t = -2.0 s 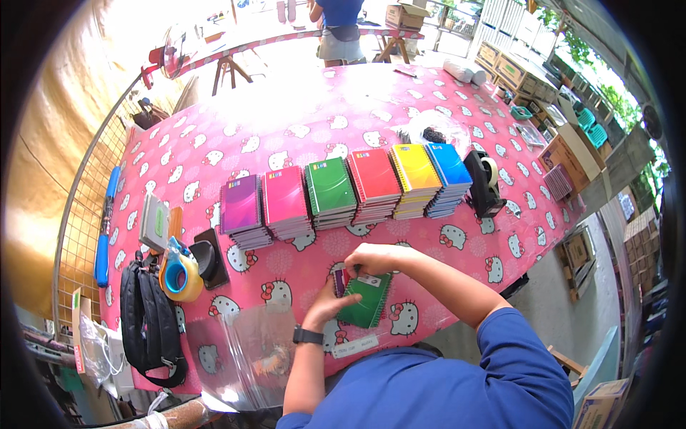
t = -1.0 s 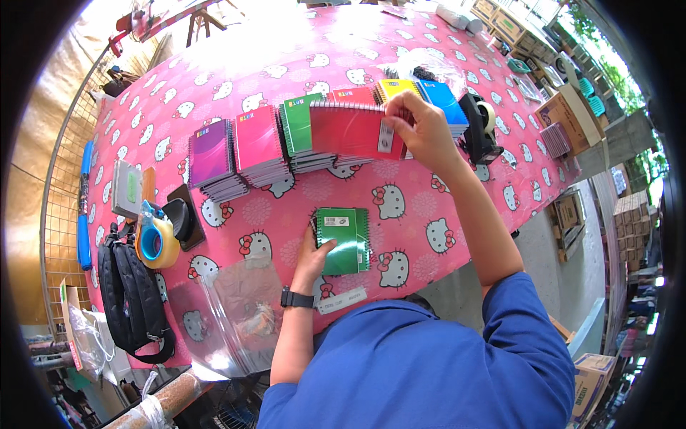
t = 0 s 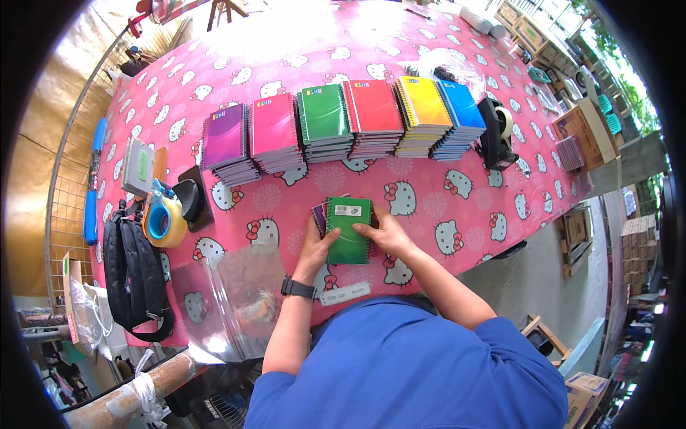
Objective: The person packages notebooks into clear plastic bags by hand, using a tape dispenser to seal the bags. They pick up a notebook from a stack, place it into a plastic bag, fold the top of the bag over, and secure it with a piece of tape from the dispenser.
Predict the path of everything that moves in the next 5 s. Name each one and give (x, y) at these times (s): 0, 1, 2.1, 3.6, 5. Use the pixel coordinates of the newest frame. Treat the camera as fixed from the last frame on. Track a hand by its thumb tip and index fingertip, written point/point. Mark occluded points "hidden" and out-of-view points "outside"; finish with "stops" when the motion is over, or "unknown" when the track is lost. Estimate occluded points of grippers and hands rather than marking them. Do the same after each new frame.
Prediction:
bundle of assorted spiral notebooks: (345, 230) (350, 235) (361, 235) (377, 226) (384, 228)
green spiral notebook: (348, 230) (318, 102) stops
left hand: (338, 226)/(331, 209) (349, 245)/(328, 206) (355, 232)/(341, 214) (370, 217)/(361, 212) (375, 222)/(363, 211)
right hand: (356, 225)/(360, 208) (327, 141)/(333, 112) (371, 239)/(380, 223) (408, 142)/(403, 124) (478, 115)/(478, 105)

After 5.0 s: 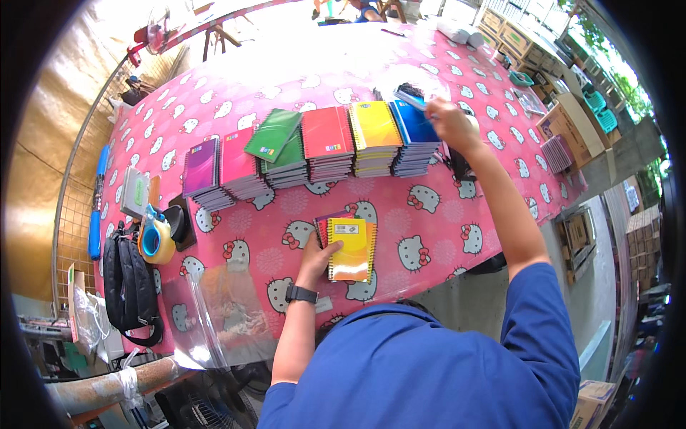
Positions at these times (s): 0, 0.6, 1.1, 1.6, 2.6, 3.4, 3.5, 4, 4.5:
bundle of assorted spiral notebooks: (348, 248) (356, 236) (347, 239) (334, 234) (346, 250) (323, 282) (323, 285) (309, 285) (314, 276)
green spiral notebook: (273, 135) (273, 135) (273, 135) (273, 135) (273, 135) (278, 131) (270, 125) (296, 275) hidden
left hand: (338, 242)/(329, 232) (354, 254)/(331, 223) (353, 251)/(330, 232) (346, 244)/(310, 222) (348, 259)/(324, 240) (314, 295)/(303, 279) (313, 299)/(303, 286) (311, 291)/(282, 272) (314, 289)/(299, 268)
right hand: (430, 126)/(428, 117) (367, 241)/(374, 204) (348, 255)/(352, 216) (344, 236)/(350, 215) (357, 263)/(357, 232) (285, 125)/(302, 104) (276, 123)/(288, 99) (318, 277)/(304, 268) (324, 152)/(311, 136)

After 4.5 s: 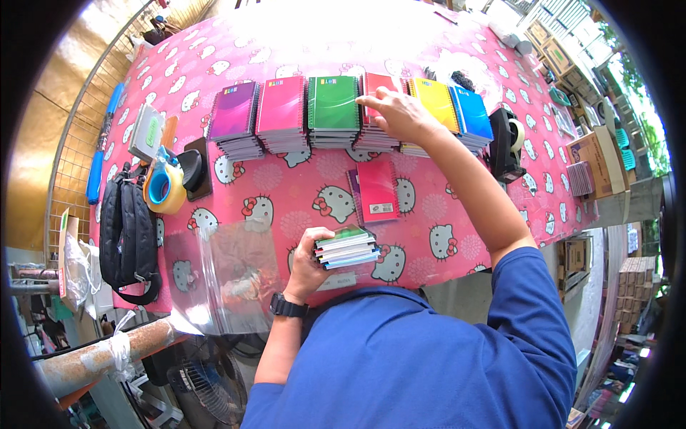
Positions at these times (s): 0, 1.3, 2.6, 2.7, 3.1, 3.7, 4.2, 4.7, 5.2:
bundle of assorted spiral notebooks: (346, 249) (351, 272) (367, 217) (377, 225) (376, 218) (392, 220) (394, 225) stops
red spiral notebook: (379, 97) (348, 258) hidden hidden hidden hidden hidden hidden hidden
pink and purple notebook pair: (375, 191) (366, 203) hidden hidden hidden hidden hidden hidden hidden
left hand: (343, 262)/(333, 237) (345, 285)/(338, 260) (370, 236)/(350, 208) (377, 234)/(358, 212) (385, 239)/(356, 212) (394, 240)/(371, 211) (397, 251)/(366, 201) (392, 246)/(335, 208) (389, 245)/(367, 218)
right hand: (379, 120)/(367, 100) (362, 205)/(367, 186) (378, 240)/(379, 193) (384, 243)/(390, 197) (391, 244)/(385, 195) (421, 194)/(396, 190) (402, 207)/(389, 193) (379, 212)/(383, 204) (411, 162)/(404, 163)

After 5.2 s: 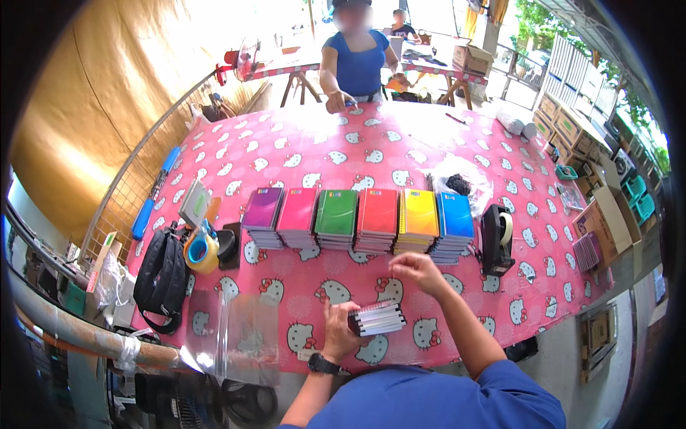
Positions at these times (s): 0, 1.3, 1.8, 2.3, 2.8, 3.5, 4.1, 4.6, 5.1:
bundle of assorted spiral notebooks: (377, 319) (324, 320) (359, 322) (366, 324) (358, 308) (352, 313) (202, 403) (203, 396) (199, 394)
blue-handled cutting pliers: hidden (436, 155) (533, 292) (525, 284) (511, 280) stops
left hand: (375, 331)/(356, 307) (305, 330)/(312, 310) (341, 330)/(352, 311) (351, 336)/(355, 316) (357, 331)/(349, 306) (350, 335)/(332, 310) (189, 420)/(192, 401) (192, 415)/(193, 391) (190, 409)/(190, 384)
right hand: (395, 262)/(391, 262) (442, 159)/(431, 156) (530, 286)/(526, 281) (527, 277)/(520, 275) (481, 283)/(492, 262) (363, 334)/(356, 298) (265, 366)/(266, 360) (271, 358)/(270, 354) (282, 370)/(280, 366)

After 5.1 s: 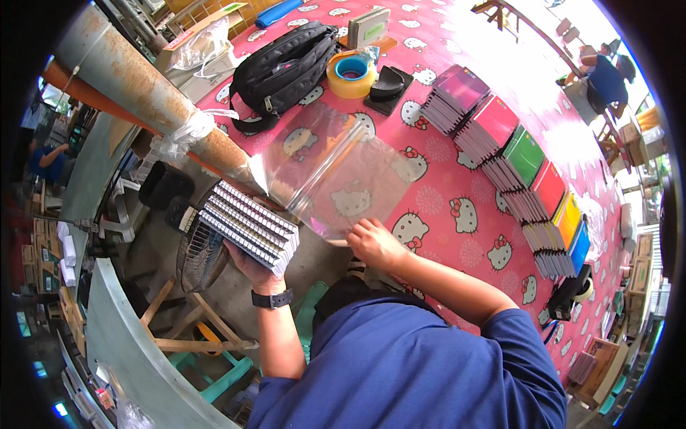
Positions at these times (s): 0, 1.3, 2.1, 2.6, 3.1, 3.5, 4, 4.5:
bundle of assorted spiral notebooks: (247, 227) (270, 219) (332, 217) (294, 200) (337, 200) (341, 194) (330, 172) (456, 250)
clear plastic wrapping sheet: (354, 188) (356, 194) (366, 181) (356, 198) (373, 166) (434, 207) (457, 247) (480, 279)
left hand: (222, 241)/(242, 209) (246, 226)/(274, 197) (291, 218)/(318, 195) (293, 181)/(310, 174) (314, 189)/(330, 185) (331, 178)/(336, 177) (320, 163)/(331, 154) (463, 241)/(458, 232)
right hand: (353, 248)/(354, 242) (364, 227)/(353, 217) (360, 200)/(359, 203) (362, 192)/(359, 194) (388, 119)/(386, 125) (475, 269)/(472, 266) (473, 282)/(482, 271) (485, 282)/(504, 265)

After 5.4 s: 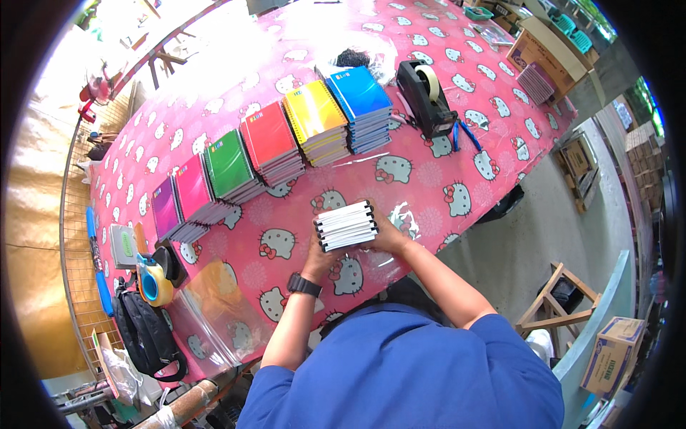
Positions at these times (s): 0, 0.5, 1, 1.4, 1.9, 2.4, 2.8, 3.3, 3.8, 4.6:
bundle of assorted spiral notebooks: (345, 226) (339, 213) (335, 220) (337, 222) (328, 220) (333, 223) (332, 220) (333, 216) (337, 218) (335, 224)
clear plastic wrapping sheet: (370, 220) (365, 221) (346, 222) (341, 224) (334, 226) (339, 231) (333, 225) (340, 226) (342, 225) (338, 231)
left hand: (354, 243)/(335, 213) (341, 214)/(338, 215) (337, 214)/(313, 201) (340, 225)/(321, 211) (325, 219)/(308, 213) (309, 227)/(313, 221) (287, 239)/(273, 235) (342, 241)/(336, 232) (329, 234)/(312, 210) (343, 238)/(325, 203)
right hand: (351, 240)/(355, 202) (393, 200)/(397, 194) (361, 238)/(351, 220) (353, 220)/(350, 208) (340, 227)/(336, 207) (344, 230)/(328, 205) (342, 232)/(326, 205) (319, 223)/(334, 218) (359, 231)/(334, 219) (386, 180)/(387, 135)

